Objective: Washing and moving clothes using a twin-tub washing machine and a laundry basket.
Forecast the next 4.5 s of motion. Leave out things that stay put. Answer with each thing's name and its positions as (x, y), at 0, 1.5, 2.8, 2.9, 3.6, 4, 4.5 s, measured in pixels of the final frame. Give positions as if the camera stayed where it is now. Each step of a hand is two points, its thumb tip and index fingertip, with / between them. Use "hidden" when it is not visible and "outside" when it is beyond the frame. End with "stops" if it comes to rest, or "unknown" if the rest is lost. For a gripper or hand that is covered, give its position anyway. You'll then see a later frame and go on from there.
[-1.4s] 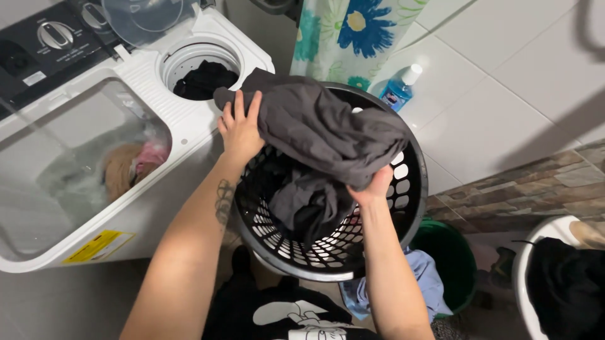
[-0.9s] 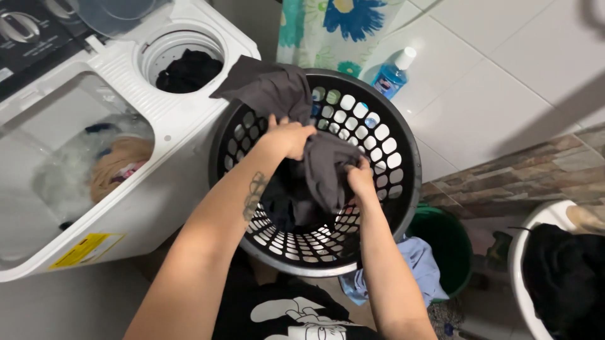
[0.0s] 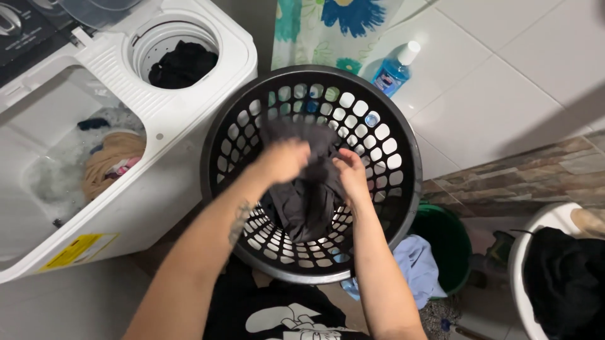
dark gray garment: (304, 181) (280, 179) stops
black trousers with metal buttons: (182, 65) (182, 65) (177, 45) (170, 37) outside outside outside
left hand: (303, 161)/(306, 149) (176, 73)/(179, 69) (188, 39)/(187, 46) (178, 25)/(178, 31) outside (183, 83)/(153, 31) (174, 8)/(180, 3)
right hand: (335, 159)/(339, 150) (209, 62)/(213, 45) (204, 70)/(211, 32) (205, 68)/(213, 23) outside outside outside

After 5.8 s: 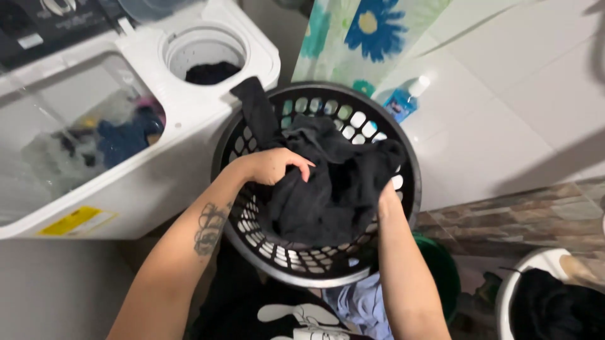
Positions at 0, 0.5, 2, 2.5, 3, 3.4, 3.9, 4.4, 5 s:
black trousers with metal buttons: (326, 184) (295, 197) (283, 201) stops
tangled navy and black clothes: (212, 73) (212, 73) (212, 73) (212, 73) (215, 83) (206, 49) (216, 25) (290, 31) (329, 89)
left hand: (291, 184)/(302, 179) (245, 185)/(267, 180) (210, 80)/(213, 80) (219, 93)/(221, 73) (216, 90)/(216, 92) (211, 50)/(218, 49) (215, 3)/outside (230, 102)/(221, 67) outside
right hand: (362, 156)/(355, 165) (336, 192)/(332, 178) (235, 71)/(237, 59) (231, 76)/(234, 65) (234, 75)/(236, 66) (227, 66)/(235, 39) (244, 42)/(240, 39) (314, 9)/(311, 9) (373, 73)/(359, 76)

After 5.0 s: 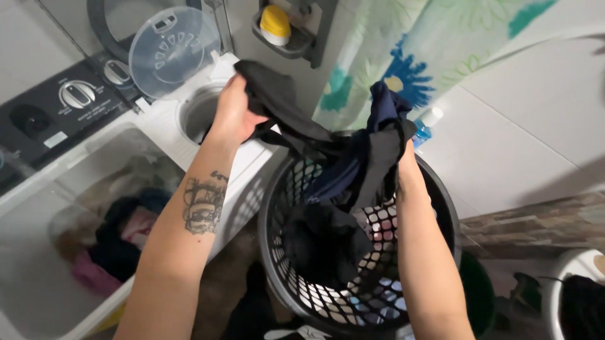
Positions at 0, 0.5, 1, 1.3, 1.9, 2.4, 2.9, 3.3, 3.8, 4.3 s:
tangled navy and black clothes: (364, 151) (372, 199) (367, 211) (364, 211) (373, 206) (368, 217) (347, 230) (322, 233) stops
left hand: (240, 73)/(253, 72) (305, 168)/(304, 128) (349, 161)/(344, 150) (342, 187)/(355, 163) (361, 166)/(368, 156) (323, 257)/(317, 247) (322, 218)/(322, 201) (272, 154)/(277, 147) (224, 127)/(223, 121) (253, 156)/(246, 143)
right hand: (400, 125)/(385, 127) (399, 185)/(387, 185) (393, 205)/(385, 204) (387, 211)/(383, 208) (406, 199)/(409, 185) (401, 200)/(406, 183) (377, 205)/(381, 192) (324, 148)/(322, 141) (254, 127)/(258, 112) (253, 137)/(257, 118)

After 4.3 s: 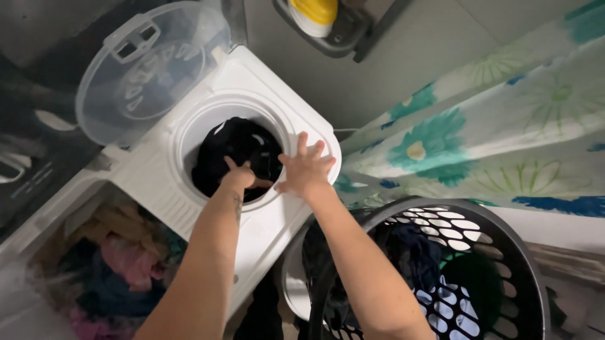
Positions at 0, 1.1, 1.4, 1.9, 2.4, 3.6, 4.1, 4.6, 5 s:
small gray and navy clothes bundle: (241, 175) (343, 209) (464, 305) (465, 321) (454, 335) stops
left hand: (266, 182)/(254, 161) (377, 223)/(370, 213) (491, 332)/(487, 307) (455, 325)/(446, 304) (416, 315)/(391, 302) (225, 155)/(222, 144) (235, 176)/(240, 158) (239, 181)/(238, 162) (238, 160)/(242, 159)
right hand: (278, 193)/(280, 157) (363, 234)/(362, 193) (478, 294)/(486, 279) (480, 299)/(474, 286) (452, 279)/(455, 257) (274, 165)/(269, 152) (274, 168)/(263, 154) stops

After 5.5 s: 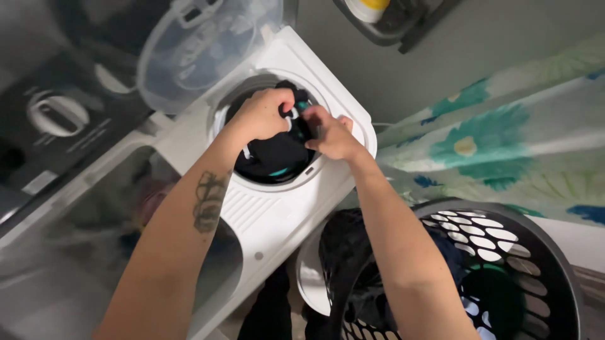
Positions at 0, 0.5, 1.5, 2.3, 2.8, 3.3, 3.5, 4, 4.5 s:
black garment with teal and white trim: (276, 137) (334, 143) (436, 288) (374, 288) stops
left hand: (284, 124)/(284, 111) (357, 167)/(347, 149) (465, 282)/(449, 254) (396, 288)/(396, 261) (324, 200)/(321, 187) (266, 150)/(263, 137) (267, 151)/(262, 135) (277, 155)/(280, 139) (283, 130)/(285, 120)
right hand: (308, 152)/(306, 120) (318, 190)/(329, 146) (505, 306)/(473, 285) (408, 311)/(397, 287) (398, 238)/(390, 220) (319, 137)/(314, 126) (312, 145)/(308, 130) stops

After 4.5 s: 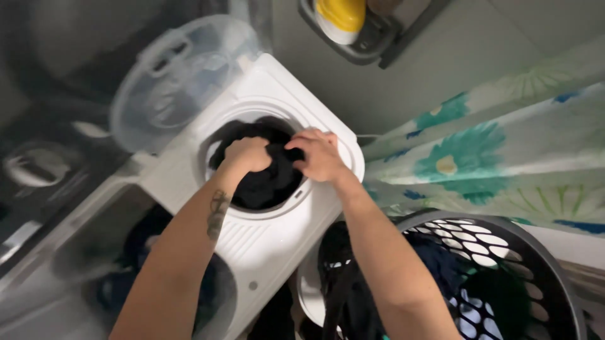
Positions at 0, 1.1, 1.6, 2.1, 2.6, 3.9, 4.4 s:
plain black shirt: (257, 165) (501, 191) (552, 236) (509, 312) (456, 313) (455, 263) (354, 292)
left hand: (265, 156)/(267, 145) (511, 314)/(514, 170) (437, 311)/(443, 284) outside outside/(461, 323) (428, 338)/(444, 307) (360, 326)/(363, 309)
right hand: (298, 170)/(288, 152) outside/(537, 189) outside/(587, 251) outside/(550, 324) outside/(510, 319) outside (448, 321)/(434, 299)

